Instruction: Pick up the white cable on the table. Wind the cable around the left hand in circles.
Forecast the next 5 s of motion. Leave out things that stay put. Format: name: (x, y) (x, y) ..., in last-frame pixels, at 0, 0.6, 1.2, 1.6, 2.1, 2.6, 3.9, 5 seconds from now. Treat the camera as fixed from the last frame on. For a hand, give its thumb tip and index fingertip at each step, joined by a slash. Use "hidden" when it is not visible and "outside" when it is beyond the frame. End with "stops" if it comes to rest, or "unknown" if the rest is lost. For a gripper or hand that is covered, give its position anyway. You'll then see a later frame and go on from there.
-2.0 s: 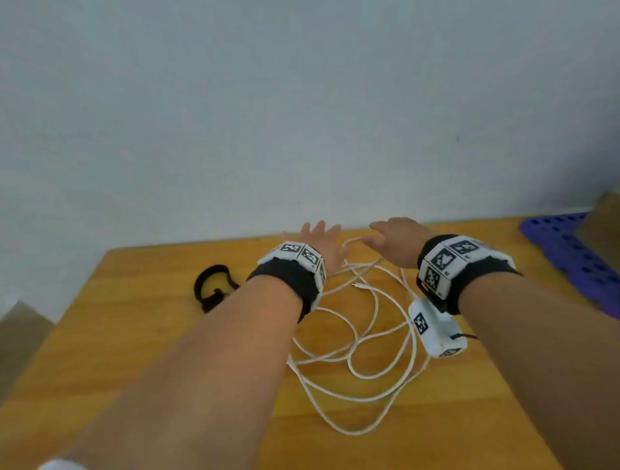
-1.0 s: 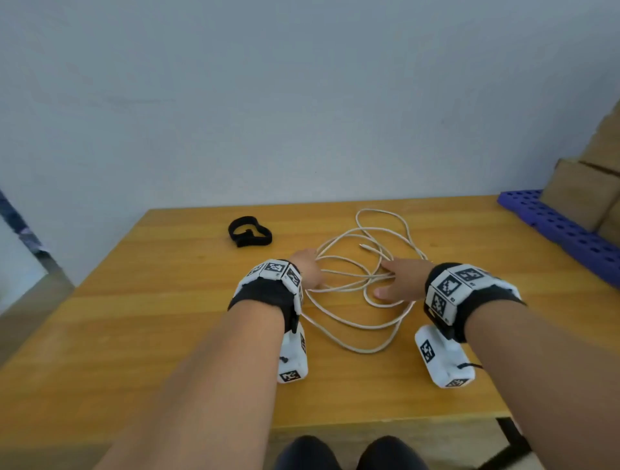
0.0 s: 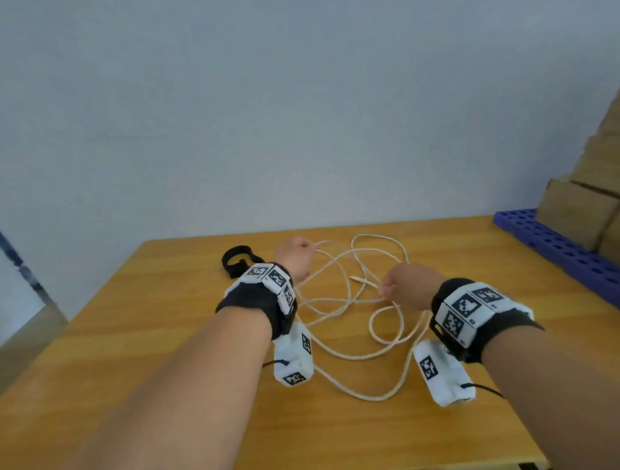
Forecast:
white cable: (354, 302) (359, 276) (353, 305) (353, 302) (356, 295) (362, 285) (367, 276) (353, 290)
left hand: (313, 242)/(316, 246) (347, 147)/(356, 150) (307, 207)/(309, 205) (320, 207)/(322, 205) (332, 202)/(329, 202) (316, 216)/(319, 217) (349, 200)/(346, 198) (275, 253)/(273, 246)
right hand: (385, 288)/(394, 304) (362, 176)/(365, 184) (406, 219)/(412, 216) (363, 182)/(357, 191) (336, 188)/(328, 180) (421, 157)/(406, 159) (385, 194)/(362, 154) (432, 184)/(428, 190)

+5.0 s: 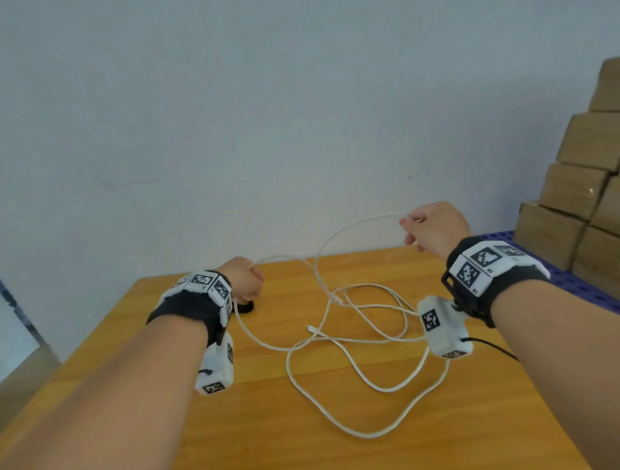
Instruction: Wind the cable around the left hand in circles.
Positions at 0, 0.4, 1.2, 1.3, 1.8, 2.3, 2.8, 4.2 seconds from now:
white cable: (339, 320) (347, 324) (345, 339) (345, 339) (348, 341) (332, 340) (329, 339) (316, 292)
left hand: (260, 288)/(260, 282) (312, 252)/(317, 261) (323, 227)/(341, 230) (323, 216)/(345, 217) (302, 230)/(317, 227) (290, 259)/(291, 246) (299, 279)/(293, 263) (301, 213)/(309, 243)
right hand: (403, 218)/(400, 223) (363, 235)/(364, 238) (357, 244)/(350, 255) (344, 251)/(338, 264) (319, 283)/(331, 296) (301, 309)/(310, 319) (302, 309)/(307, 312) (304, 231)/(301, 236)

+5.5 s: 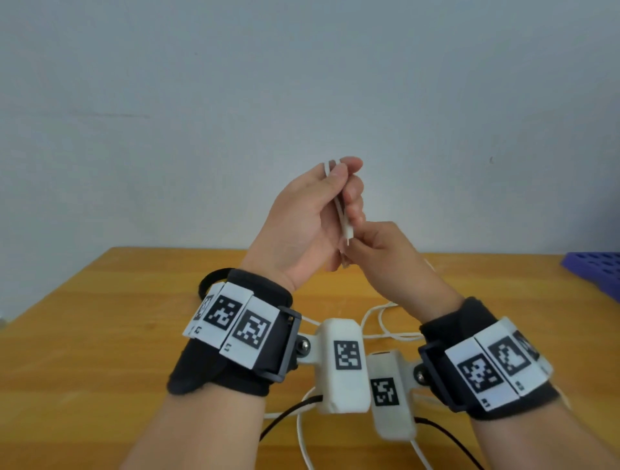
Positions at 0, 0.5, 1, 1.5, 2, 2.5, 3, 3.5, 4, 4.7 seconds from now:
white cable: (368, 312) (363, 326) (363, 331) (362, 333) (361, 333) (361, 334) (363, 324) (367, 320) (364, 322) (363, 325)
left hand: (341, 169)/(358, 170) (327, 178)/(337, 169) (328, 195)/(336, 184) (332, 210)/(342, 202) (353, 219)/(357, 230) (347, 191)/(368, 241) (360, 191)/(364, 232) (357, 181)/(374, 210) (342, 181)/(366, 178) (335, 203)/(346, 187)
right hand: (343, 237)/(334, 264) (315, 266)/(329, 288) (319, 278)/(329, 296) (334, 258)/(338, 270) (352, 235)/(349, 231) (359, 209)/(374, 207) (373, 202)/(365, 201) (362, 233)/(353, 233) (344, 267)/(334, 273) (335, 268)/(331, 278)

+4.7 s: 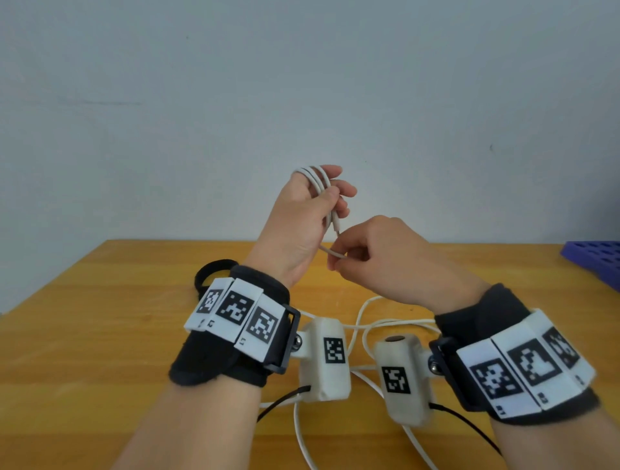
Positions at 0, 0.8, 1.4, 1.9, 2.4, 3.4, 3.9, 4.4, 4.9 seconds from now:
white cable: (360, 315) (358, 322) (356, 319) (357, 313) (364, 311) (369, 316) stops
left hand: (331, 192)/(343, 175) (346, 213)/(348, 212) (361, 201)/(365, 245) (366, 200)/(363, 241) (350, 170)/(355, 209) (337, 190)/(343, 175) (324, 191)/(329, 178) (321, 198)/(327, 188) (334, 216)/(338, 202)
right hand: (332, 258)/(328, 268) (343, 222)/(345, 223) (361, 197)/(371, 196) (373, 188)/(363, 194) (370, 207)/(348, 202) (332, 254)/(331, 269) (339, 270)/(333, 281) (343, 262)/(327, 266) (340, 230)/(338, 249)

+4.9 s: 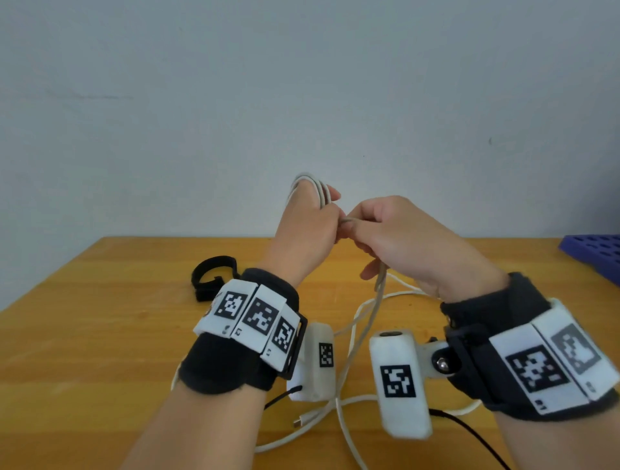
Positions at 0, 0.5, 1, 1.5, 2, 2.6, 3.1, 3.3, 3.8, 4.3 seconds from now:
white cable: (370, 312) (377, 301) (377, 300) (382, 298) (375, 300) (362, 300) (356, 307) (352, 301) (358, 298) (357, 297)
left hand: (332, 211)/(336, 196) (353, 190)/(359, 232) (364, 200)/(354, 230) (351, 198)/(348, 231) (348, 177)/(348, 208) (313, 156)/(323, 161) (329, 186)/(328, 173) (320, 192)/(318, 178) (324, 211)/(327, 201) (340, 217)/(332, 199)
right hand: (338, 225)/(336, 244) (353, 208)/(354, 211) (362, 197)/(369, 201) (371, 193)/(366, 199) (364, 205)/(355, 232) (354, 257)/(329, 252) (343, 271)/(335, 276) (338, 272)/(332, 280) (344, 243)/(342, 246) (344, 261)/(362, 235)

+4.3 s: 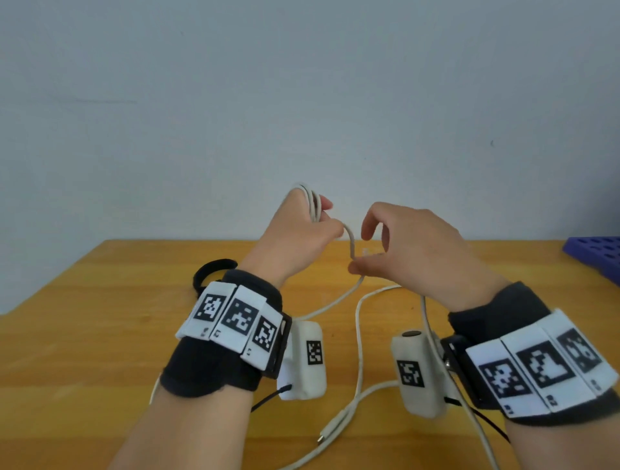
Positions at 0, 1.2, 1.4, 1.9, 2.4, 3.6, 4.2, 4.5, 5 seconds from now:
white cable: (358, 300) (367, 290) (369, 291) (370, 292) (355, 293) (367, 298) (369, 296) (376, 292) (387, 276)
left hand: (341, 221)/(333, 203) (327, 195)/(327, 217) (343, 184)/(343, 221) (332, 182)/(336, 220) (344, 189)/(353, 176) (322, 226)/(328, 204) (353, 213)/(340, 226) (324, 183)/(326, 199) (332, 165)/(334, 180)
right hand: (345, 265)/(363, 239) (360, 208)/(343, 218) (370, 205)/(350, 219) (371, 197)/(359, 208) (333, 238)/(323, 264) (344, 257)/(338, 240) (364, 226)/(380, 215) (382, 229)/(380, 239) (424, 121)/(398, 123)

